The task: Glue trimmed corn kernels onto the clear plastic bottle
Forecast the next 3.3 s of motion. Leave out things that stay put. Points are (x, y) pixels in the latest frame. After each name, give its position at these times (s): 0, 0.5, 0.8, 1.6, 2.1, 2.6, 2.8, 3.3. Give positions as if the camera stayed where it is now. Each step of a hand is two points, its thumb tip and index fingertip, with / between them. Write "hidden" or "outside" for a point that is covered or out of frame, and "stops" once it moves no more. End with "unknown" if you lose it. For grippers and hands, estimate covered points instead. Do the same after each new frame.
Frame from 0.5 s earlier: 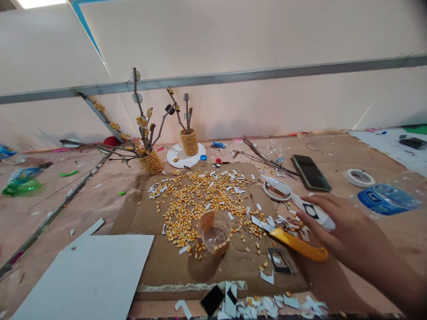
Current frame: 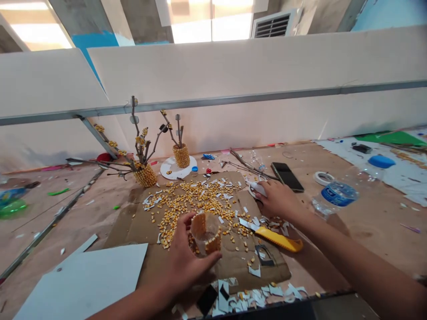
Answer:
clear plastic bottle partly covered in corn: (206, 234) (201, 237) (198, 238) (196, 241) (201, 255) (208, 262) (209, 264) (211, 268)
white glue bottle: (258, 189) (249, 176) (229, 191) (225, 203) (228, 202) (232, 207) (237, 212) (239, 222)
right hand: (258, 193)/(261, 188) (249, 178)/(249, 185) (230, 193)/(228, 199) (222, 204)/(224, 205) (226, 196)/(230, 203) (228, 201)/(233, 209) (237, 208)/(237, 213) (238, 227)/(236, 218)

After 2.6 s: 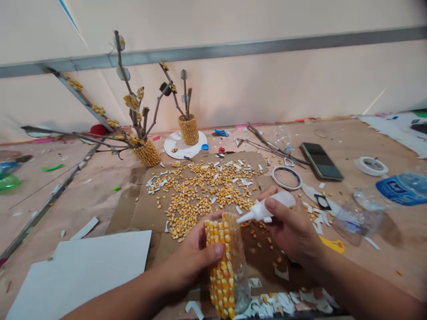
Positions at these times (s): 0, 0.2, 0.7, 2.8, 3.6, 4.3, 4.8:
clear plastic bottle partly covered in corn: (225, 264) (226, 265) (228, 268) (229, 270) (232, 251) (232, 256) (233, 257)
white glue bottle: (270, 207) (278, 215) (289, 236) hidden (289, 221) (261, 204) (231, 201)
left hand: (223, 248)/(228, 218) (221, 240)/(229, 220) (227, 247)/(230, 222) (218, 296)/(232, 229) (234, 268)/(222, 200) (229, 246)/(219, 201) (230, 238)/(218, 215)
right hand: (263, 199)/(263, 204) (276, 208)/(268, 211) (278, 237)/(275, 223) unknown

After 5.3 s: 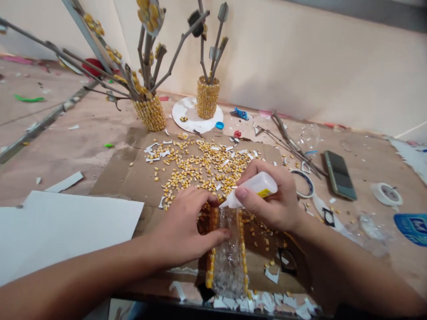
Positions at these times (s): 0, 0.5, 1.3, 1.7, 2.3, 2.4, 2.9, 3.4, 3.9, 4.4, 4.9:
white glue bottle: (254, 189) (244, 191) (241, 196) (246, 197) (257, 197) (257, 197) (265, 196) (270, 196) (269, 198) (254, 202) (242, 204)
right hand: (231, 192)/(245, 193) (224, 193)/(242, 197) (218, 201)/(242, 202) (222, 200)/(243, 203) (230, 204)/(249, 203) (231, 204)/(250, 204) (236, 207)/(256, 205) (240, 207)/(262, 207) (239, 207)/(257, 205) (228, 211)/(246, 209) (219, 214)/(238, 211)

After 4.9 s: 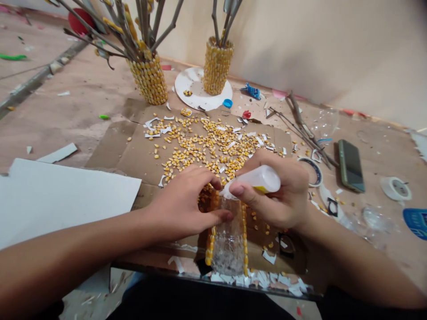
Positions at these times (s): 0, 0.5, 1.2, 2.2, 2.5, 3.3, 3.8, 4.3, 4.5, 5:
yellow utility knife: hidden hidden (300, 224) (300, 224) (300, 224) (310, 197) (269, 156) (269, 158) (267, 155) (282, 138)
white glue bottle: (254, 182) (260, 176) (283, 170) (307, 165) (312, 168) stops
left hand: (229, 213)/(219, 196) (225, 212)/(221, 186) (225, 212)/(221, 177) (209, 175)/(212, 171) (209, 173)/(211, 171) (195, 164)/(201, 171) (178, 168)/(189, 174) (181, 173)/(181, 180) (190, 165)/(189, 171) (229, 126)/(212, 126)
right hand: (224, 192)/(244, 192) (236, 176)/(247, 180) (263, 166)/(271, 171) (300, 168)/(304, 163) (312, 169)/(311, 166) (307, 201)/(306, 200) (268, 161)/(274, 172) (265, 162)/(271, 171) (265, 159)/(271, 170) (279, 142)/(276, 154)

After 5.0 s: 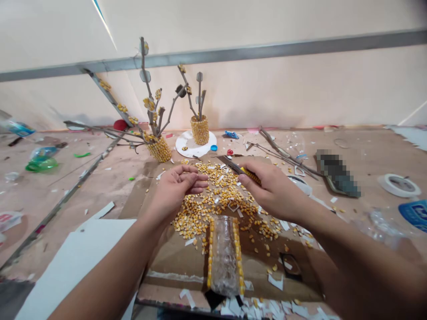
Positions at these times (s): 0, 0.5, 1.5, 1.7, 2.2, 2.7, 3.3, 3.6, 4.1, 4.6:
yellow utility knife: (244, 172) (227, 178) (223, 198) (226, 195) (239, 205) (241, 195) (242, 197) (238, 200) (238, 196) (239, 191)
yellow corn kernel: hidden (206, 186) (203, 195) (204, 197) (212, 195) (217, 197) (217, 199) stops
left hand: (205, 173)/(198, 173) (207, 185)/(207, 184) (213, 191)/(208, 197) (211, 194)/(208, 200) (219, 194)/(217, 199) (218, 196)/(218, 202) (213, 211)/(219, 210) (210, 228)/(224, 213) (218, 204)/(218, 212) (221, 201)/(217, 206)
right hand: (238, 176)/(242, 183) (229, 184)/(222, 181) (217, 201)/(224, 202) (224, 192)/(230, 195) (220, 202)/(211, 200) (230, 199)/(222, 197) (225, 206)/(224, 210) (225, 213)/(228, 219) (217, 202)/(219, 206) (214, 200)/(222, 208)

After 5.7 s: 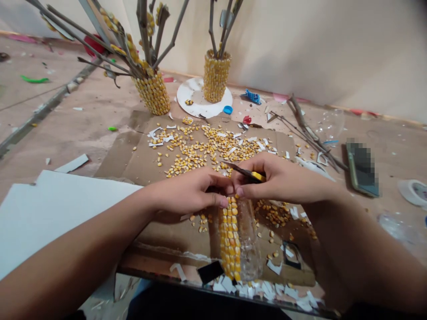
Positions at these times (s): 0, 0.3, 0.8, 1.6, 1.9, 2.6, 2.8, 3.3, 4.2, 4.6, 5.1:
yellow utility knife: (251, 174) (252, 176) (249, 170) (256, 148) (256, 149) (240, 156) (245, 149) (264, 160) (246, 172) (245, 175) (269, 150)
yellow corn kernel: hidden hidden hidden hidden hidden hidden hidden (233, 159) (223, 169) (225, 172) (229, 181)
left hand: (230, 205)/(229, 207) (232, 207)/(231, 211) (232, 206)/(236, 211) (226, 200)/(237, 198) (219, 196)/(234, 196) (206, 167)/(214, 161) (216, 163)/(219, 162) (240, 160)/(236, 166) (235, 168)/(229, 176) (236, 173)/(230, 180) (235, 179)/(228, 189)
right hand: (231, 196)/(239, 200) (236, 201)/(243, 202) (235, 201)/(238, 186) (234, 167)/(245, 169) (244, 154)/(247, 159) (238, 160)/(237, 162) (239, 154)/(239, 156) (238, 160)/(237, 164) (232, 180)/(246, 177) (231, 184)/(247, 182) (245, 159)/(257, 165)

